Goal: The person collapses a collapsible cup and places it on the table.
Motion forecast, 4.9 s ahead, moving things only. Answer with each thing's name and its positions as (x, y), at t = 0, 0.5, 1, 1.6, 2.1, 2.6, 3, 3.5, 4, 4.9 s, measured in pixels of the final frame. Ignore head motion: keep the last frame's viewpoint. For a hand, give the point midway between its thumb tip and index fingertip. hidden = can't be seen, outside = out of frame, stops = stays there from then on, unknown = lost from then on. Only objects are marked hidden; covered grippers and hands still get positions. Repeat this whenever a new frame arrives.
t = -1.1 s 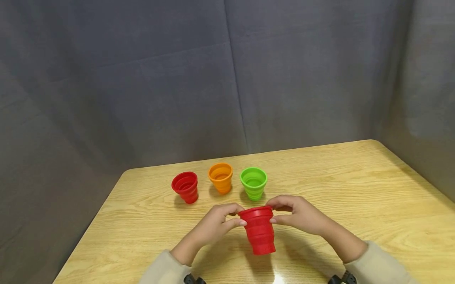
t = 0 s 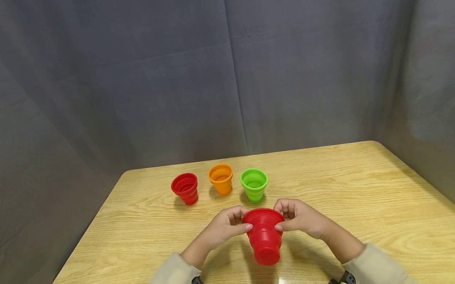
red collapsible cup: (264, 235) (263, 231) (263, 221) (266, 218) (265, 220) (265, 219) (265, 219) (265, 221) (268, 223) (263, 219)
left hand: (253, 218) (253, 215) (253, 210) (256, 210) stops
right hand: (274, 219) (272, 218) (272, 212) (275, 210) (272, 212) (274, 212) (275, 211) (275, 211) (275, 212) (268, 213)

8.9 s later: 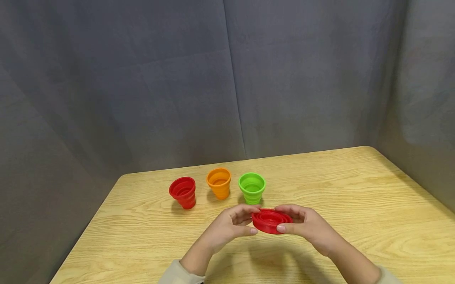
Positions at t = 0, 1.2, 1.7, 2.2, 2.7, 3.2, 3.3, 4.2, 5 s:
red collapsible cup: (271, 221) (277, 214) (284, 213) (298, 213) (314, 209) (316, 212) (316, 215) (317, 215) (324, 219)
left hand: (258, 215) (254, 213) (232, 204) (213, 196) (198, 187) (186, 182) stops
right hand: (274, 213) (270, 215) (280, 213) (294, 210) (306, 209) (309, 210) (309, 211) (312, 218) (311, 210)

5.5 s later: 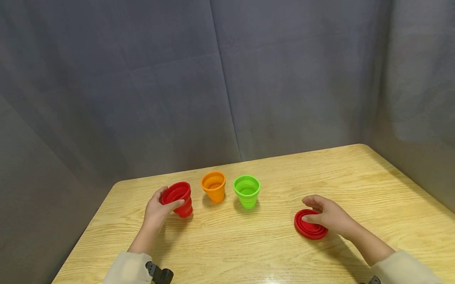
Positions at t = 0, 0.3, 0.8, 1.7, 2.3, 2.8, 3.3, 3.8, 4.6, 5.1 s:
red collapsible cup: (178, 199) (186, 201) (208, 208) (241, 227) (251, 241) (253, 244) (253, 237) (259, 231) (257, 218) (256, 216)
left hand: (179, 190) (186, 191) (207, 196) (237, 208) (247, 216) (246, 221) (244, 218) (253, 214) (248, 208) (249, 207)
right hand: (298, 204) (289, 204) (275, 204) (258, 210) (259, 226) (264, 227) (267, 219) (269, 218) (266, 213) (263, 213)

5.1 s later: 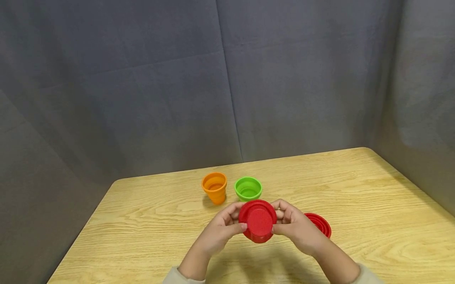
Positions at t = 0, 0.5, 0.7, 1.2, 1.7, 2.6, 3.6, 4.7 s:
red collapsible cup: (258, 221) (257, 219) (257, 219) (257, 226) (256, 235) (254, 226) (255, 225) (258, 232)
left hand: (250, 210) (248, 209) (246, 210) (247, 216) (251, 224) (248, 213) (247, 216) (250, 224)
right hand: (265, 217) (264, 212) (267, 212) (267, 218) (263, 227) (262, 222) (259, 217) (263, 219)

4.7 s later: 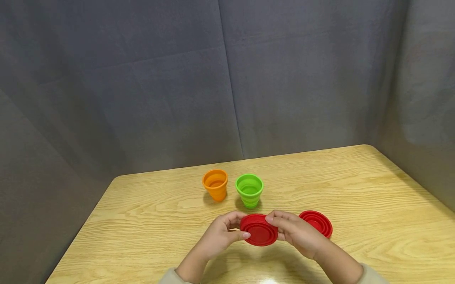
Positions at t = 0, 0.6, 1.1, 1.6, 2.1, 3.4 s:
left hand: (251, 221) (249, 225) (253, 223) (252, 221) (243, 211) (209, 175)

